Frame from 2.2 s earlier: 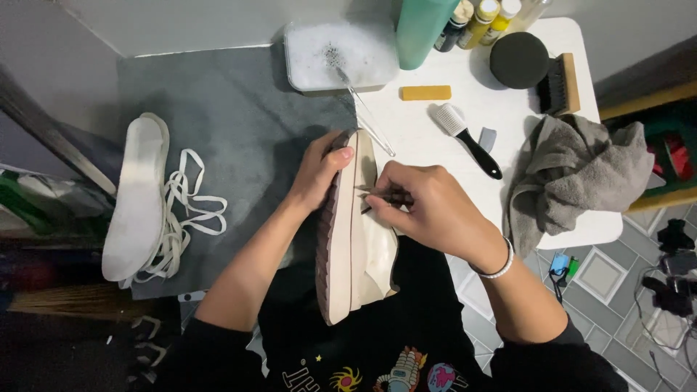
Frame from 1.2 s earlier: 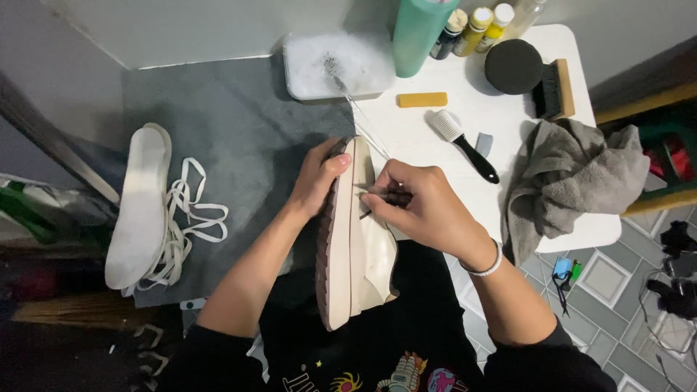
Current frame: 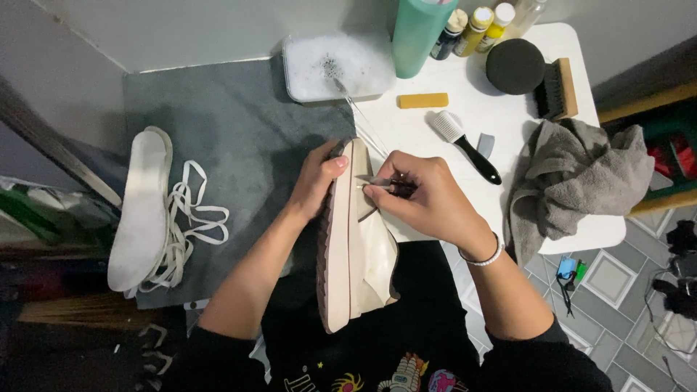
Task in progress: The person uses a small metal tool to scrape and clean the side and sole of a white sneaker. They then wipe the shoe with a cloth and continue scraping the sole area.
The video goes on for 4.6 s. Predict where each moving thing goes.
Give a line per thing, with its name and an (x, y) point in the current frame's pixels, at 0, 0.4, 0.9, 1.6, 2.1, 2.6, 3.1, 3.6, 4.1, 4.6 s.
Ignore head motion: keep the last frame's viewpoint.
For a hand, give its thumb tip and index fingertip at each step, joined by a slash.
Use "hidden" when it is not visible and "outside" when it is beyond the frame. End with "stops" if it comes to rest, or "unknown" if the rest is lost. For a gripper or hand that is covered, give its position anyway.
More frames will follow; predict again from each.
black metal thread snips: (386, 183) (385, 181) (386, 179) (388, 170) (393, 153) (396, 177) (398, 169) (392, 188) (377, 204) (406, 197)
right hand: (373, 190)/(382, 192) (371, 186)/(381, 188) (372, 184)/(382, 185) (368, 173)/(376, 173) (371, 153)/(382, 154) (367, 175)/(373, 179) (372, 171)/(376, 171) (367, 189)/(370, 190) (366, 210)/(371, 213) (383, 196)/(385, 196)

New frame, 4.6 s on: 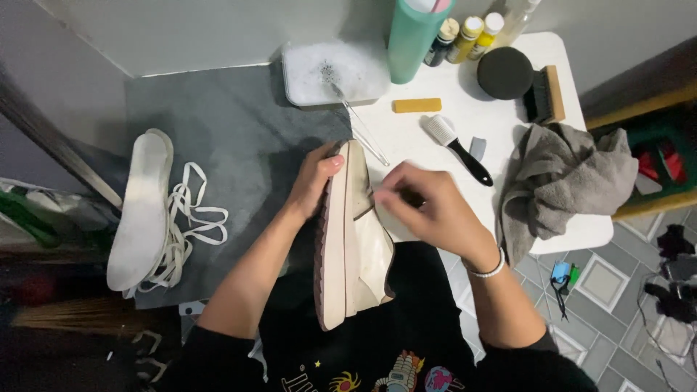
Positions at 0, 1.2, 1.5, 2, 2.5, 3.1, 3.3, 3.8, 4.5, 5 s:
cream white sneaker: (352, 235) (353, 383) (345, 362) (339, 318) (346, 299) (347, 294) (353, 301) (346, 292) (344, 286) (354, 294)
black metal thread snips: (402, 196) (418, 209) (428, 224) stops
white brush with black handle: (457, 149) (457, 149) (457, 149) (457, 149) (464, 144) (385, 324) (400, 245) (403, 268) (375, 357) (400, 214)
left hand: (345, 158)/(346, 167) outside/(322, 286) (332, 384)/(324, 294) (356, 357)/(342, 308) (331, 324)/(329, 280) (328, 312)/(338, 278) (332, 317)/(342, 288) (325, 310)/(336, 279) (328, 304)/(333, 270) (335, 313)/(343, 274)
right hand: (380, 195)/(383, 195) (420, 206)/(420, 195) outside/(328, 307) (376, 299)/(369, 291) (478, 170)/(468, 148) (395, 347)/(369, 331) (402, 264)/(416, 274) (400, 279)/(398, 288) (384, 352)/(377, 368) (405, 220)/(403, 237)

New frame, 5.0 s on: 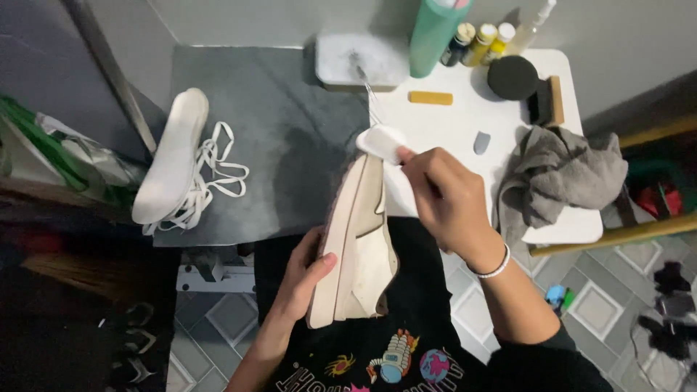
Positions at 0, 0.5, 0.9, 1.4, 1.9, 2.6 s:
cream white sneaker: (355, 245) (315, 234) (328, 234) (320, 222) (304, 229) (375, 154)
white brush with black handle: (405, 158) (461, 159) stops
left hand: (337, 255)/(347, 230) (292, 249)/(301, 218) (306, 249)/(310, 224) (290, 242)/(283, 191) (208, 298)/(239, 201) (353, 237)/(339, 197)
right hand: (409, 168)/(406, 183) (462, 168)/(464, 150) (377, 245)/(374, 193) (357, 250)/(369, 217) (357, 241)/(377, 262) (347, 228)/(346, 212)

